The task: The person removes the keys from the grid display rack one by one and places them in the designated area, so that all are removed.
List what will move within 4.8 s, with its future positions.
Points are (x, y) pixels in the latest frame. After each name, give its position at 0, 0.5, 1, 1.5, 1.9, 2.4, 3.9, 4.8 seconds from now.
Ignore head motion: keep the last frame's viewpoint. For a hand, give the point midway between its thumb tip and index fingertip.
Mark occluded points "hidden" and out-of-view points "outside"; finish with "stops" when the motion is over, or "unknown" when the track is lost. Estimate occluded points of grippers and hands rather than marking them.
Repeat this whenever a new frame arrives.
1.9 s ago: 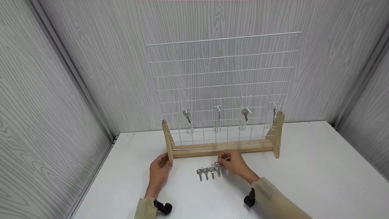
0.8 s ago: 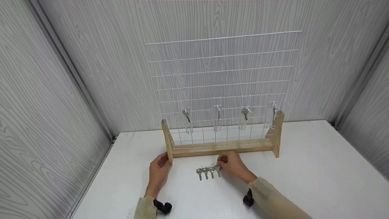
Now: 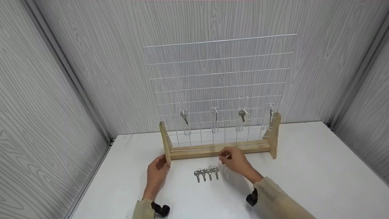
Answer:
right hand: (216, 154) (227, 147) (243, 133) (258, 120) (270, 111) (273, 107) stops

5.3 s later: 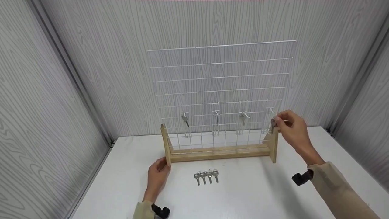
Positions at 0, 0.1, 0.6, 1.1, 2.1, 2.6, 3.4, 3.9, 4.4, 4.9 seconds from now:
silver key with ring: (273, 125) (272, 126) (262, 133) (247, 142) (230, 158) (224, 168) (222, 173) stops
right hand: (272, 116) (271, 116) (261, 124) (245, 132) (228, 148) (222, 158) (219, 163) (218, 164) (220, 160) (224, 153)

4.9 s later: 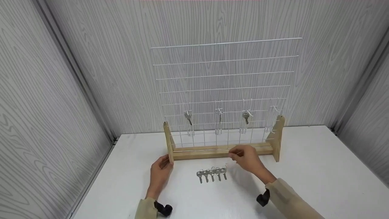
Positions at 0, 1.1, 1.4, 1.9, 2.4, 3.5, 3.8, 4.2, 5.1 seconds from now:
silver key with ring: (246, 117) (246, 117) (246, 117) (246, 117) (246, 116) (247, 120) (247, 121) (249, 122) (253, 124)
right hand: (226, 151) (246, 117) (247, 112) (246, 109) (244, 109) (247, 111) (248, 112) (249, 113) (252, 115)

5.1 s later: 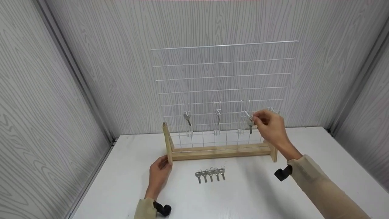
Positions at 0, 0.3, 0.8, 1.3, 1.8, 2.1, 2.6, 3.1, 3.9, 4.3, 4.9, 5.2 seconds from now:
silver key with ring: (250, 125) (250, 129) (243, 141) (235, 152) (231, 161) (229, 165) (228, 169) stops
right hand: (250, 115) (250, 119) (243, 131) (234, 142) (229, 152) (228, 156) (227, 159) (226, 161) (225, 161) (225, 159) (225, 150) (226, 144)

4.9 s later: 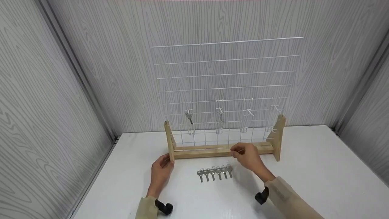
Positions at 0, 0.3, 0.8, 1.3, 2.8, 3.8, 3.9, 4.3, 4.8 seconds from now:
right hand: (228, 149) (228, 143) (226, 129) (222, 118) (221, 110) (222, 111) (222, 111) (222, 112) (224, 113)

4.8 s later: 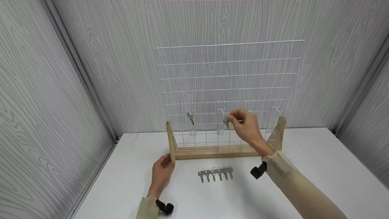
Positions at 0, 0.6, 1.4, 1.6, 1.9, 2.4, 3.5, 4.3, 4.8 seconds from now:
silver key with ring: (227, 123) (228, 135) (232, 151) (233, 154) (234, 158) (235, 163) (235, 171) stops
right hand: (225, 114) (227, 125) (230, 142) (231, 144) (232, 148) (233, 154) (234, 162) (234, 158) (230, 148)

